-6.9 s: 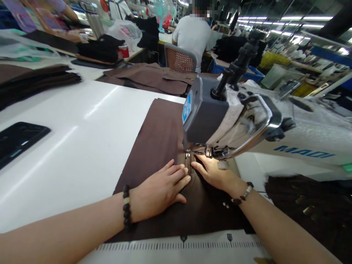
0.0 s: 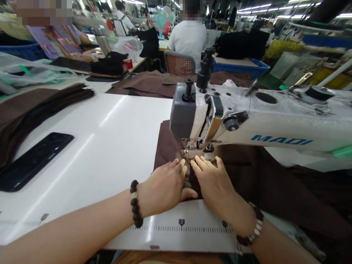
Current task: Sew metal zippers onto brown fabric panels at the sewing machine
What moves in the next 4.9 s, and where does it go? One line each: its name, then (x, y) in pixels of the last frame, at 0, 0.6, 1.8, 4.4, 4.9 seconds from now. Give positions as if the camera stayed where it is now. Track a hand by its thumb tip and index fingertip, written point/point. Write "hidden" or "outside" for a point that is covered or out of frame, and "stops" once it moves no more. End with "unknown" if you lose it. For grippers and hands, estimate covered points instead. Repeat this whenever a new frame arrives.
brown fabric panel with metal zipper: (231, 167) (227, 167) (225, 162) (220, 167) (222, 167)
left hand: (196, 194)/(187, 171) (188, 184)/(185, 161) (187, 174)/(184, 158) (187, 170)/(187, 156) (188, 170)/(186, 156)

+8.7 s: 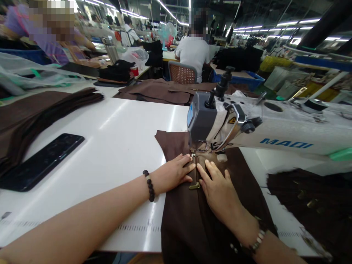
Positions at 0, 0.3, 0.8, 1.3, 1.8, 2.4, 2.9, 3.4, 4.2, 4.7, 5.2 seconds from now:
brown fabric panel with metal zipper: (199, 198) (200, 199) (205, 214) (228, 220) (231, 210) (226, 220) (213, 220) (203, 215) (200, 225) (204, 221) (205, 215)
left hand: (193, 180)/(196, 166) (189, 179)/(192, 174) (164, 254)/(187, 225) (222, 262)/(232, 262) (210, 257)/(210, 242) (205, 260)/(200, 253) (178, 230)/(176, 231) outside/(201, 226) outside/(196, 215) (202, 261)/(201, 217) (204, 260)/(204, 227)
right hand: (203, 179)/(197, 165) (204, 180)/(192, 173) (221, 207)/(208, 197) (223, 260)/(210, 222) (246, 261)/(234, 225) outside/(222, 225) outside/(204, 232) outside/(201, 240) (199, 213)/(200, 184) (207, 208)/(199, 187) (210, 207)/(199, 188)

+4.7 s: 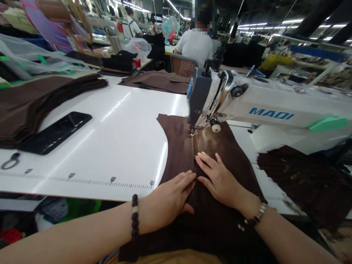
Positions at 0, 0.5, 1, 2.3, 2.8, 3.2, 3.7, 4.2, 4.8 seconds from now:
brown fabric panel with metal zipper: (198, 185) (199, 180) (197, 174) (198, 173) (196, 164) (195, 157) (194, 154) (195, 152) (195, 146)
left hand: (194, 214)/(195, 182) (196, 210)/(198, 189) (193, 202)/(196, 182) (195, 203)/(196, 179) (193, 187)/(195, 167) (192, 174)/(195, 158) (189, 175)/(192, 154) (192, 182)/(195, 164) (190, 175)/(193, 160)
right hand: (201, 176)/(195, 160) (204, 175)/(195, 160) (202, 169)/(195, 156) (202, 167)/(195, 155) (198, 156)/(195, 145) (196, 147)/(194, 138) (199, 161)/(196, 146) unknown

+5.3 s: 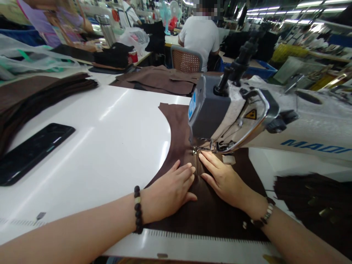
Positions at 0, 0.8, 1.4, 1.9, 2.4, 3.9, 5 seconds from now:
brown fabric panel with metal zipper: (198, 161) (197, 160) (197, 150) (195, 147) (195, 147) (216, 172) (225, 171)
left hand: (196, 199)/(197, 178) (195, 198)/(199, 178) (194, 182)/(198, 167) (194, 172)/(198, 160) (195, 171)/(197, 158) (191, 172)/(194, 161) (199, 178)/(191, 158)
right hand: (204, 173)/(200, 156) (205, 167)/(199, 154) (205, 159)/(201, 161) (209, 158)/(202, 158) (210, 157)/(202, 155) (208, 180)/(206, 163) (204, 170)/(199, 156)

